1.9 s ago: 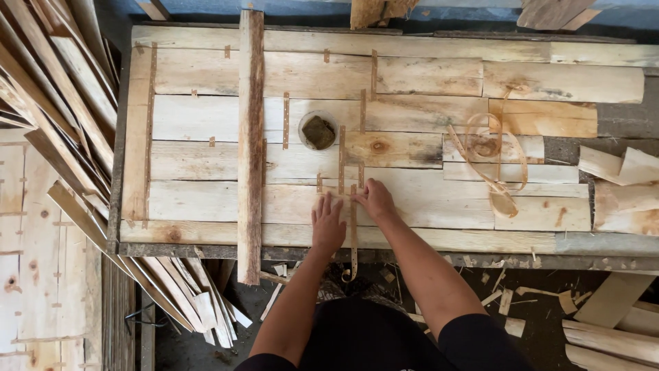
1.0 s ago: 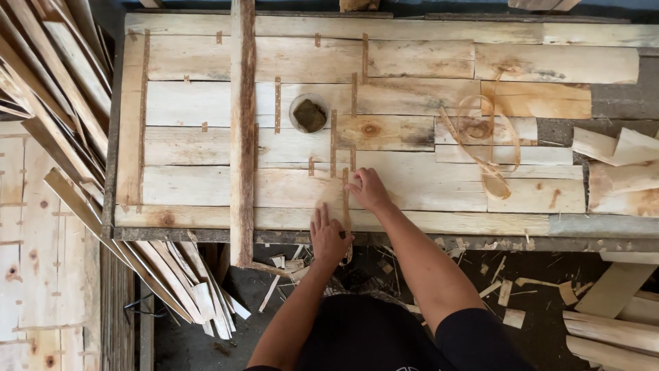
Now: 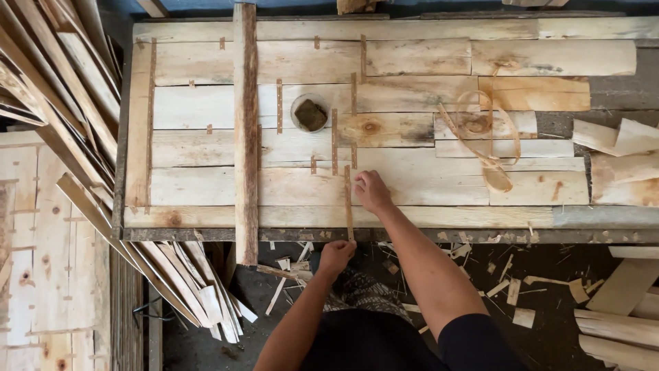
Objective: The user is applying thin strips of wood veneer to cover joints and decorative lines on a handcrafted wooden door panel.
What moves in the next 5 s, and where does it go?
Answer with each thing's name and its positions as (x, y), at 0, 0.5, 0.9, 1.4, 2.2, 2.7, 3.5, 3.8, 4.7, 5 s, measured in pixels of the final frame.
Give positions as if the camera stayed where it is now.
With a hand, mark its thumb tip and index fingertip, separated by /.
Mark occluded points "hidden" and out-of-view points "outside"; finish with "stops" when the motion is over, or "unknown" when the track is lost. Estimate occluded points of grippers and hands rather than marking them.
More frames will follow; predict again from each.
left hand: (354, 241)/(351, 254) (354, 243)/(350, 256) (353, 244)/(351, 255) (352, 244)/(349, 252) (334, 212)/(332, 191) (334, 214)/(332, 191) (336, 213)/(330, 202) (337, 213)/(332, 201) (334, 213)/(341, 184) (335, 207)/(334, 171)
right hand: (355, 187)/(357, 179) (351, 177)/(360, 177) (347, 178)/(361, 177) (347, 182)/(361, 176) (348, 187)/(361, 174) (348, 195)/(357, 174) (354, 194)/(363, 180) (350, 207)/(362, 190) (344, 174)/(363, 178) (343, 176)/(368, 178)

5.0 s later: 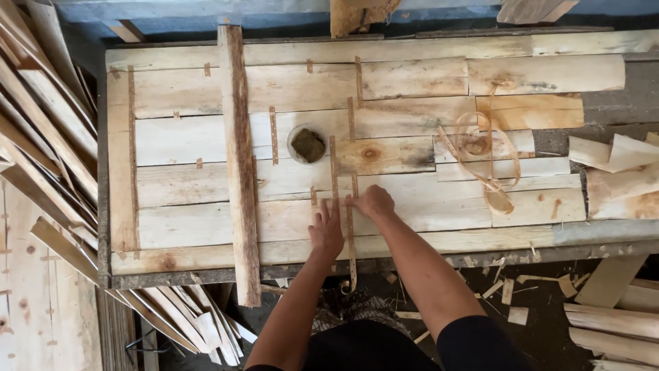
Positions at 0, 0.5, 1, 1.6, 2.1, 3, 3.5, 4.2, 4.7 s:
left hand: (336, 235)/(334, 198) (343, 239)/(332, 195) (344, 239)/(335, 196) (333, 229)/(331, 195) (341, 236)/(331, 194) (345, 234)/(331, 198) (362, 267)/(345, 275) (360, 253)/(362, 260) (363, 255)/(362, 265)
right hand: (344, 202)/(369, 202) (345, 194)/(366, 210) (344, 189)/(365, 207) (344, 187)/(367, 205) (345, 191)/(368, 204) (354, 228)/(364, 212) (353, 236)/(364, 218) (359, 234)/(368, 226) (354, 236)/(368, 220)

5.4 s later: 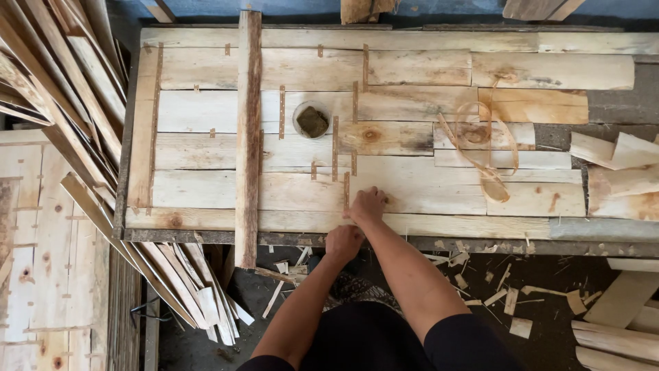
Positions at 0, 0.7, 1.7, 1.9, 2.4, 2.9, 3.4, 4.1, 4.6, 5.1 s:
small round bowl with dark sponge: (311, 121) (311, 121) (313, 130) (313, 131) (379, 149) (428, 151) (428, 151) (428, 151) (454, 150) (448, 152)
short brown tape strip: (349, 223) (330, 216) (293, 143) (301, 130) (373, 143) (420, 145) (445, 145) (467, 151) (467, 145) (464, 146)
long curled tangle of brown tape: (481, 146) (481, 146) (481, 146) (481, 146) (481, 146) (499, 149) (528, 148) (553, 151) stops
left hand: (362, 235)/(357, 238) (331, 227)/(331, 227) (298, 139)/(299, 144) (302, 135)/(300, 125) (371, 147)/(370, 151) (423, 150)/(418, 151) (452, 150)/(446, 152) (466, 157)/(457, 151) (461, 156)/(446, 153) (470, 153)/(447, 152)
right hand: (344, 216)/(360, 201) (345, 221)/(360, 199) (325, 139)/(334, 123) (322, 136)/(330, 122) (403, 142)/(401, 143) (461, 148)/(462, 141) (508, 150)/(528, 137) (482, 140)/(483, 139) (483, 139)/(502, 122) (466, 150)/(492, 123)

